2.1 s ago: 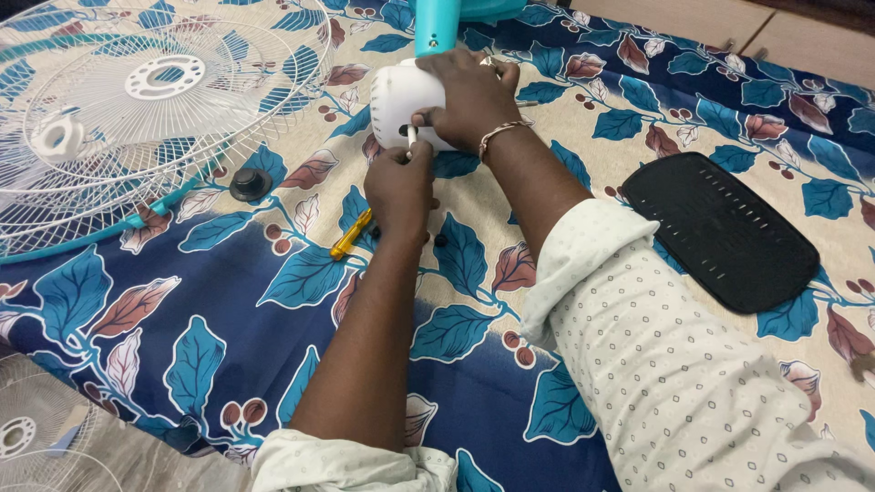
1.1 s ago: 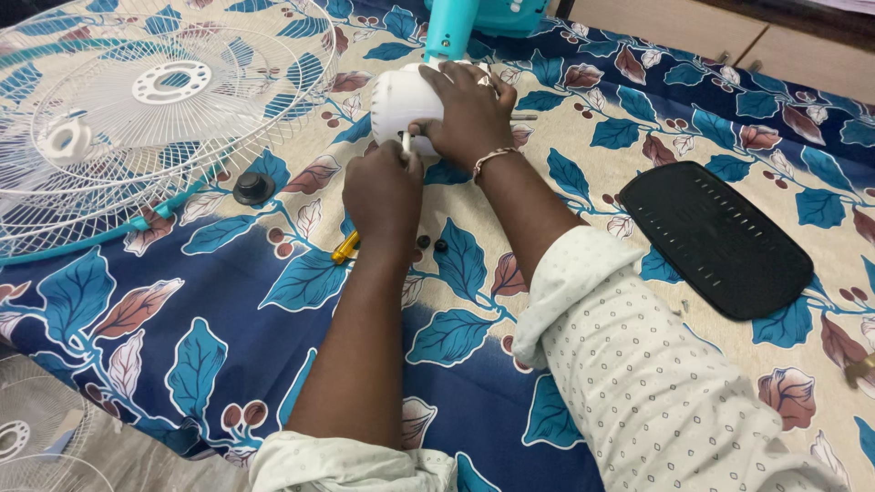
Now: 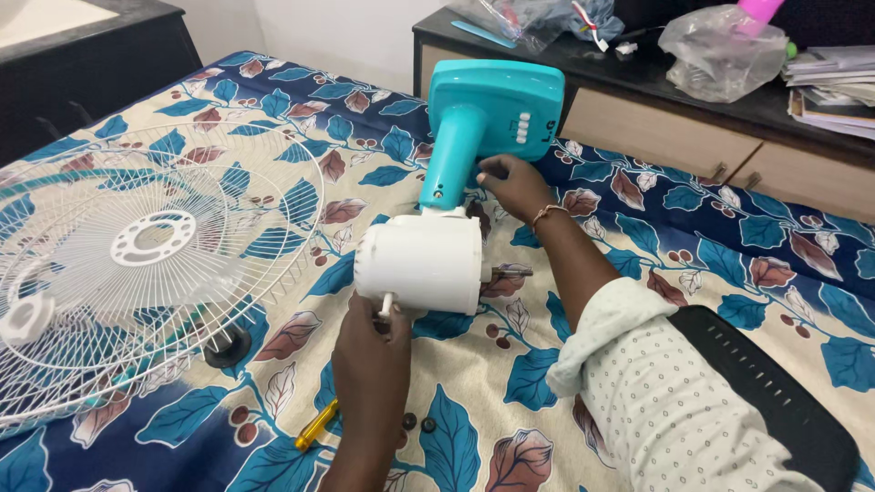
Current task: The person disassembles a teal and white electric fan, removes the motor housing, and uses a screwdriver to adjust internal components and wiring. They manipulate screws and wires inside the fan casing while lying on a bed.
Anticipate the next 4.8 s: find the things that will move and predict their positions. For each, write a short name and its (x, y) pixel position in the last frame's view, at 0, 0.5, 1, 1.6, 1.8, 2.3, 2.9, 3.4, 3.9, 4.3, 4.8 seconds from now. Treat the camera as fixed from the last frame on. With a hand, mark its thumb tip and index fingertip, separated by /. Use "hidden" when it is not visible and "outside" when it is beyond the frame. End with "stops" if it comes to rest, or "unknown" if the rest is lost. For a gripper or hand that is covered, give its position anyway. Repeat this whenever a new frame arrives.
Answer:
teal and white fan body: (448, 184) (450, 186) (446, 184) (459, 168) (491, 145) (559, 176) (532, 243) (547, 294) (577, 487) outside outside
yellow screwdriver: (319, 424) (319, 424) (319, 424) (319, 424) (319, 424) (319, 424) (319, 424) (319, 424) (349, 416) outside outside
left hand: (397, 310)/(384, 313) (402, 311)/(387, 310) (396, 306)/(371, 279) (376, 289)/(361, 280) (380, 266)/(368, 269) (367, 159)/(362, 155) (380, 166)/(377, 165) (383, 245)/(370, 229) (340, 436)/(332, 415) outside/(357, 490) outside/(397, 484)
right hand: (478, 177)/(487, 163) (459, 161)/(474, 187) (518, 154)/(575, 110) (560, 113)/(590, 80) (608, 113)/(644, 83) (672, 182)/(702, 158) (609, 268)/(639, 262) (557, 327)/(579, 297) (457, 481)/(487, 412) outside outside/(422, 462)

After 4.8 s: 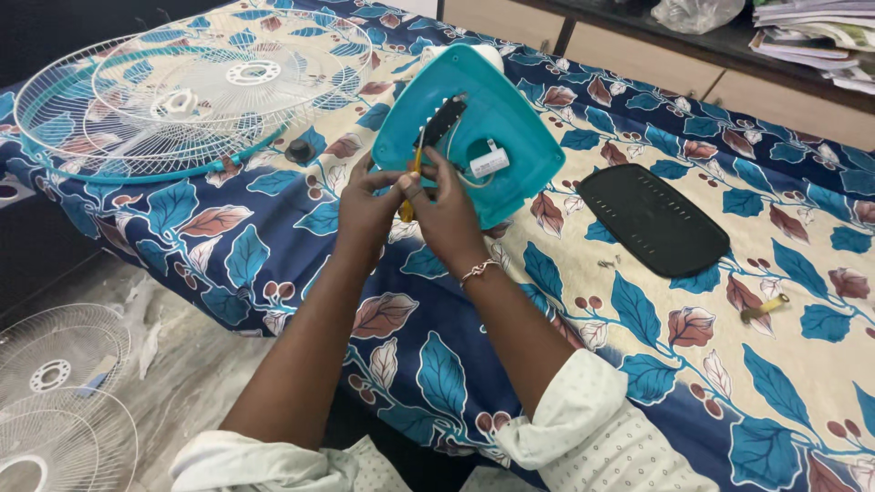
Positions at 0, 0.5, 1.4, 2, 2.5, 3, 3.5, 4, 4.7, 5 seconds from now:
yellow screwdriver: (412, 184) (411, 169) (451, 122) (449, 125) (458, 136) (455, 125) (452, 112) (454, 114) (457, 116) (458, 123)
left hand: (410, 178)/(408, 175) (370, 130)/(355, 126) (439, 92)/(434, 46) (437, 95)/(432, 51) (436, 94)/(428, 48) stops
right hand: (405, 179)/(424, 148) (404, 173)/(404, 165) (452, 132)/(451, 115) (455, 126)/(439, 134) (457, 112)/(439, 115) (458, 114)/(464, 112) (458, 122)/(455, 121) (454, 91)/(460, 91) (449, 117)/(466, 109) (448, 116)/(454, 140)

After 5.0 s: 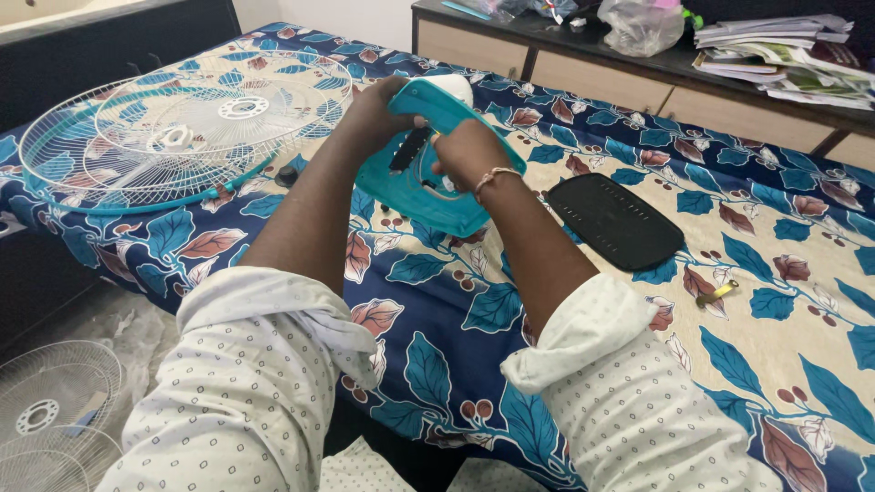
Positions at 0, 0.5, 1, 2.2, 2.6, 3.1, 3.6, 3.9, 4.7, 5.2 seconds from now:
yellow screwdriver: (445, 144) (446, 155) hidden (441, 132) (442, 135) (447, 130) (452, 123) (455, 119) (466, 97) (467, 108)
left hand: (422, 125)/(412, 86) (420, 125)/(412, 89) (424, 128)/(409, 83) (425, 126)/(413, 84) (427, 126)/(413, 82) (429, 126)/(418, 72) (428, 128)/(427, 118) stops
right hand: (436, 140)/(444, 162) (429, 139)/(420, 139) (431, 139)/(442, 154) (436, 140)/(444, 134) (435, 148)/(443, 148) (449, 133)/(456, 146) (449, 126)/(456, 108) (450, 120)/(460, 109) (457, 100)/(465, 80) (459, 108)/(468, 84)

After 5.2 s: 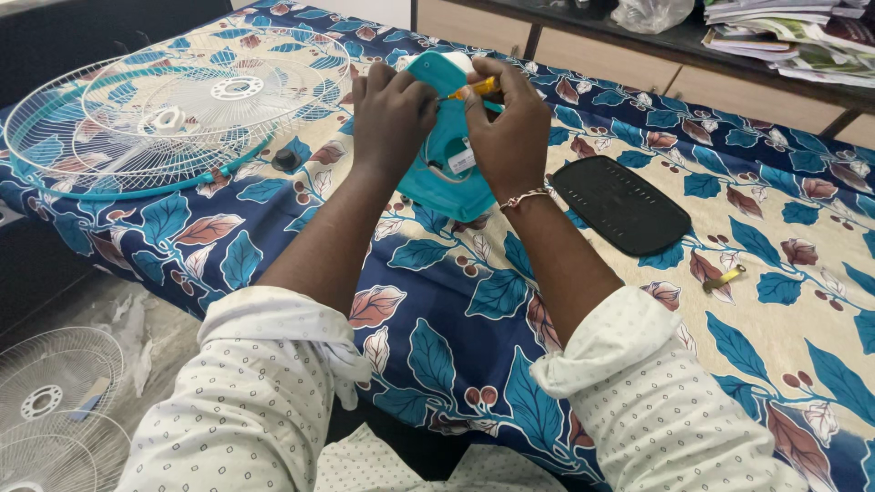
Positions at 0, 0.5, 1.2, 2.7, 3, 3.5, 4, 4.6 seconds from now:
yellow screwdriver: (473, 90) (472, 92) (471, 90) (447, 101) (441, 106) (506, 126) (508, 130) (487, 126)
right hand: (464, 91)/(475, 65) (465, 94)/(473, 69) (464, 94)/(472, 69) (444, 112)/(438, 74) (429, 117)/(429, 79) (494, 129)/(502, 103) (499, 128)/(505, 107) (478, 130)/(484, 92)

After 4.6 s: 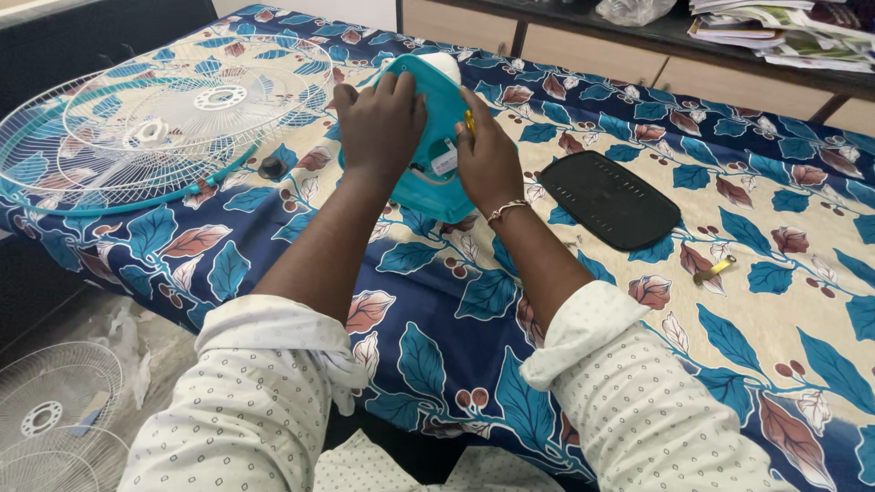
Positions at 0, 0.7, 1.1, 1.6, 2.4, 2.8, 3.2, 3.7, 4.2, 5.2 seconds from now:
yellow screwdriver: (469, 122) (469, 126) (461, 126) (457, 134) (435, 207) (439, 204) (441, 208) (414, 220) (367, 201) (390, 197)
left hand: (421, 95)/(405, 93) (428, 92)/(404, 89) (429, 97)/(407, 96) (421, 95)/(402, 94) (343, 206)/(335, 201) (320, 181)/(318, 176) (367, 156)/(361, 137) (374, 157)/(370, 148) stops
right hand: (459, 125)/(464, 86) (457, 125)/(469, 88) (449, 128)/(460, 91) (446, 138)/(457, 98) (433, 216)/(429, 189) (435, 212)/(434, 195) (433, 212)/(433, 202) (395, 221)/(403, 204) (381, 210)/(392, 206) (389, 178)/(371, 184)

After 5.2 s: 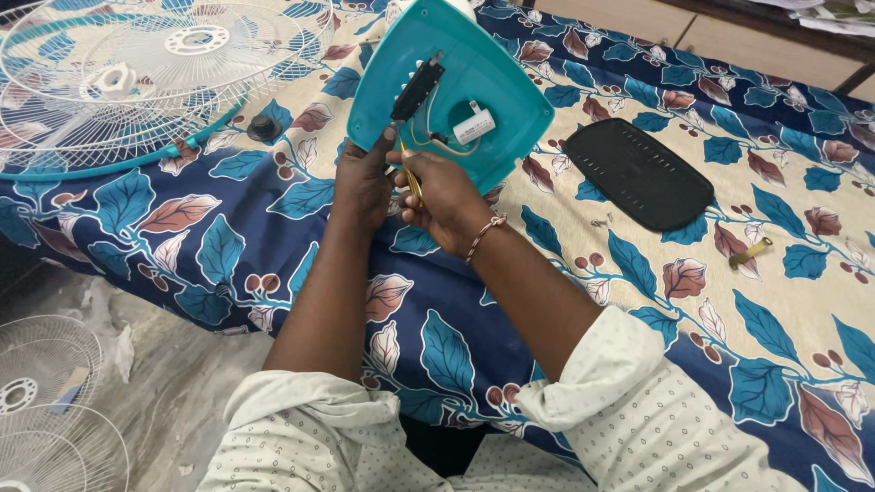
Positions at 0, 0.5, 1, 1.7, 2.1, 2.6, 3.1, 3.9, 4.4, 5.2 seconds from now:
right hand: (410, 153)/(388, 159) (409, 154)/(387, 158) (411, 150)/(392, 156) (396, 152)/(396, 150) (401, 152)/(410, 167) (396, 139)/(387, 140) (395, 154)/(395, 154) (399, 140)/(389, 134) (392, 145)/(411, 132) (381, 124)/(383, 129)

